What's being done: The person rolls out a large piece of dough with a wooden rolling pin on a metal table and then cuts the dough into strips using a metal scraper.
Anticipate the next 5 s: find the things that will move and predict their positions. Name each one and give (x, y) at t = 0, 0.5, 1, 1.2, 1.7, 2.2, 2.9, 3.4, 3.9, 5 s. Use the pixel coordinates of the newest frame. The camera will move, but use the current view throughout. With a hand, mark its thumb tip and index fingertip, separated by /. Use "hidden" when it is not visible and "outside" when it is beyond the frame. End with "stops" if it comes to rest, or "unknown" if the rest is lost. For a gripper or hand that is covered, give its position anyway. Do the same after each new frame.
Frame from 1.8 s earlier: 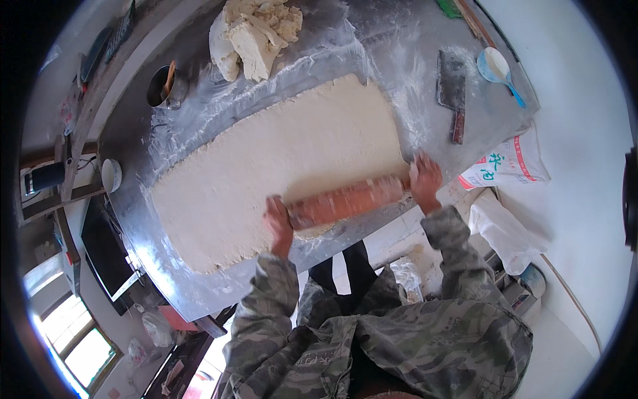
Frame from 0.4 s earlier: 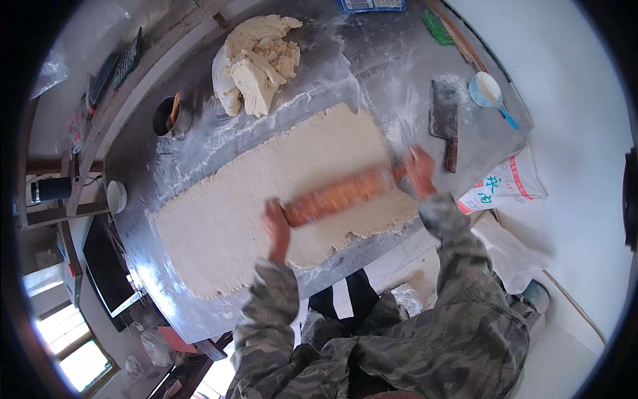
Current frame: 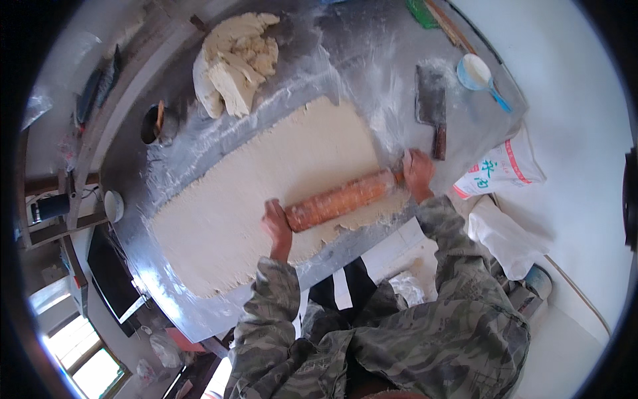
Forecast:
wooden rolling pin: (340, 199) (344, 232) (408, 144) (409, 119) (412, 116) (412, 116) (412, 116) (412, 115) (357, 225) (347, 206)
left hand: (279, 206)/(281, 204) (286, 183)/(288, 180) (361, 173)/(359, 153) (372, 192)/(372, 169) (377, 195)/(376, 169) (376, 194)/(376, 168) (378, 190)/(377, 167) (340, 182)/(332, 168) (284, 204)/(289, 216) (282, 211)/(267, 198)
right hand: (407, 158)/(410, 155) (402, 260)/(404, 246) (433, 207)/(436, 206) (432, 185)/(434, 178) (384, 214)/(394, 198) (379, 215)/(388, 200) (385, 204)/(394, 190) (427, 174)/(432, 167) (428, 225)/(425, 215) (412, 169)/(412, 158)

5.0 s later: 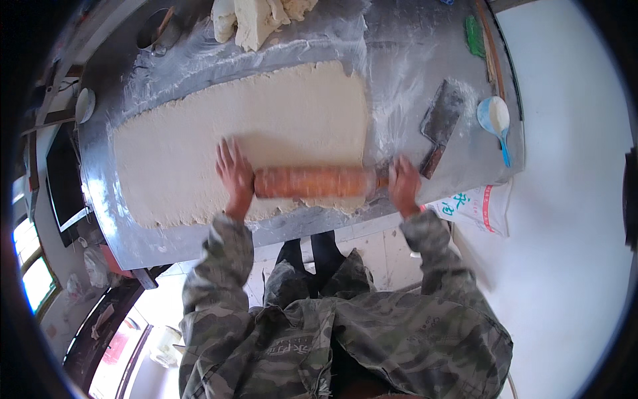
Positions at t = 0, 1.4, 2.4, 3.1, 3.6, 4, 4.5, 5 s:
wooden rolling pin: (315, 183) (316, 121) (323, 167) (338, 102) (290, 134) (319, 98) (343, 100) (361, 156)
left hand: (246, 162)/(236, 143) (237, 109)/(231, 94) (255, 118)/(257, 113) (300, 33)/(296, 33) (227, 93)/(229, 93) (279, 31)/(278, 30) (308, 36)/(302, 36) (349, 79)/(341, 77)
right hand: (393, 171)/(397, 160) (395, 101)/(399, 95) (390, 187)/(393, 184) (379, 164)/(391, 156) (361, 177)/(367, 161) (356, 171)/(365, 156) (373, 175)/(381, 164) (359, 228)/(368, 219)

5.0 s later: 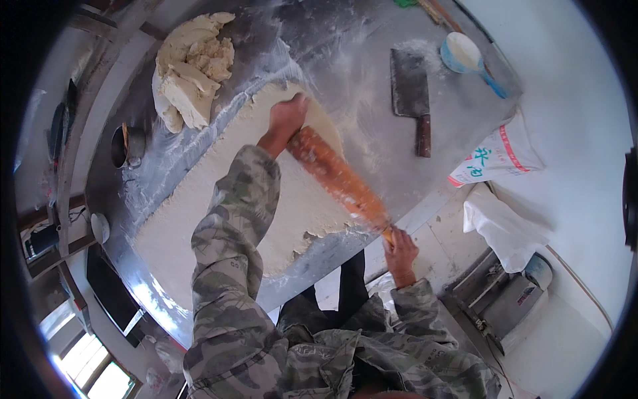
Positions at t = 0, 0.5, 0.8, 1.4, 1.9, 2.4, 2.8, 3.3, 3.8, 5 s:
wooden rolling pin: (337, 178) (323, 194) (317, 198) (238, 296) (302, 200) (346, 102) stops
metal cleaver with wooden handle: (412, 94) (412, 94) (412, 94) (412, 94) (412, 94) (412, 94) (433, 79) (421, 79) (166, 173) (142, 235)
large flat dough sheet: (239, 190) (239, 190) (239, 190) (239, 190) (239, 190) (200, 250) (212, 239) (213, 239) (212, 234) (218, 233)
left hand: (304, 105)/(297, 107) (293, 121)/(292, 120) (289, 121)/(287, 121) (199, 244)/(199, 243) (176, 294)/(172, 296) (182, 301)/(186, 302) (192, 305)/(197, 303) (194, 307)/(199, 305) (196, 302)/(200, 299) (199, 308)/(200, 306)
right hand: (385, 241)/(391, 228) (374, 253)/(381, 241) (374, 251)/(380, 239) (309, 308)/(308, 299) (383, 231)/(387, 226) (417, 133)/(431, 128) (434, 122)/(447, 123) (439, 146)/(440, 142) (179, 181)/(180, 169) (139, 236)/(138, 238)

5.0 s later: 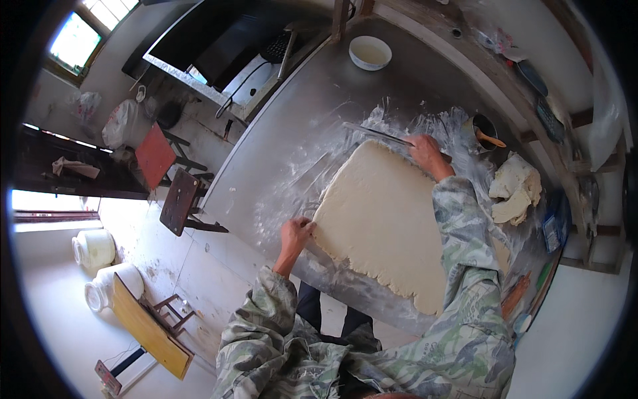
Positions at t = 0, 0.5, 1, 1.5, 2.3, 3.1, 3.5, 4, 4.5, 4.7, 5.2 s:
metal cleaver with wooden handle: (391, 138) (341, 162) (357, 166) (431, 279) (455, 324) (368, 167) (365, 153) (360, 145) (346, 164) (344, 171) (327, 204)
large flat dough sheet: (389, 221) (423, 240) stops
left hand: (310, 226)/(308, 224) (329, 195)/(326, 187) (317, 212)/(312, 202) (321, 211)/(317, 209) (308, 208)/(307, 208) (329, 166)/(329, 164) (342, 162)/(346, 157) (353, 166)/(365, 151) (341, 184)/(356, 167) (337, 190)/(354, 173) (326, 213)/(342, 192)
right hand: (408, 148)/(398, 140) (361, 142)/(357, 143) (385, 157)/(383, 157) (411, 288)/(409, 294) (404, 316)/(398, 317) (346, 201)/(345, 203) (345, 189)/(345, 193) (342, 185)/(343, 190) (330, 201)/(331, 207) (329, 206)/(329, 211) (318, 226)/(319, 233)

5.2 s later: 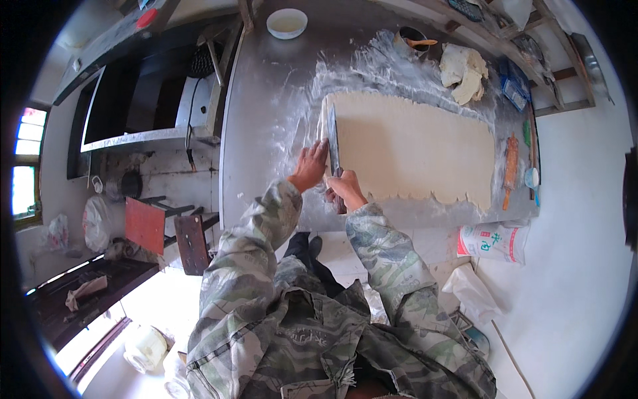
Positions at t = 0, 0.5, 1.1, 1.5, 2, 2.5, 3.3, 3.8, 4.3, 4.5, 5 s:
metal cleaver with wooden handle: (333, 148) (331, 182) (334, 177) (335, 164) (357, 124) (346, 111) (335, 154) (337, 185) (356, 176) (354, 173) (351, 165)
thin dough strip: (324, 145) (324, 145) (324, 145) (324, 145) (324, 145) (324, 145) (325, 143) (318, 134) (276, 131) (275, 131) (273, 135)
left hand: (324, 167)/(328, 143) (322, 149)/(317, 146) (318, 161)/(321, 149) (321, 159)/(324, 148) (332, 149)/(333, 134) (330, 147)/(330, 129) (320, 139)/(326, 119) (316, 134)/(312, 129) (277, 134)/(271, 130) (276, 131)/(271, 128) (324, 149)/(327, 136)
right hand: (327, 178)/(330, 183) (322, 210)/(323, 214) (321, 202)/(321, 205) (324, 194)/(325, 197) (344, 152)/(345, 156) (337, 134)/(339, 138) (326, 188)/(326, 191) (331, 221)/(333, 224) (351, 212)/(352, 215) (349, 208)/(350, 210) (348, 202)/(349, 202)

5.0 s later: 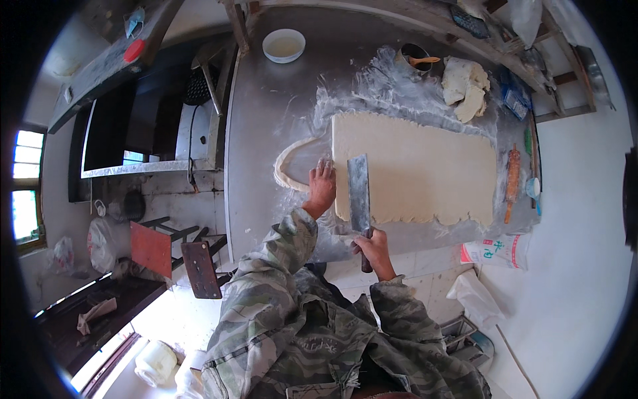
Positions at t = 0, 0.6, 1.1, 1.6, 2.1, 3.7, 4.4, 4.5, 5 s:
metal cleaver with wooden handle: (359, 200) (367, 191) (372, 190) (379, 192) (379, 192) (371, 174) (354, 183) (357, 180) (362, 148)
left hand: (332, 180)/(333, 167) (338, 172)/(337, 170) (336, 170)/(335, 174) (324, 164)/(327, 167) (324, 163)/(324, 162) (289, 159)/(288, 152) (337, 170)/(337, 163) (338, 171)/(337, 165) (330, 156)/(328, 142)
right hand: (357, 237)/(358, 237) (364, 225)/(363, 225) (368, 223)/(367, 225) (373, 225)/(371, 226) (372, 226)/(372, 227) (371, 209)/(370, 211) (353, 217)/(353, 217) (355, 213)/(354, 214) (361, 176)/(361, 178)

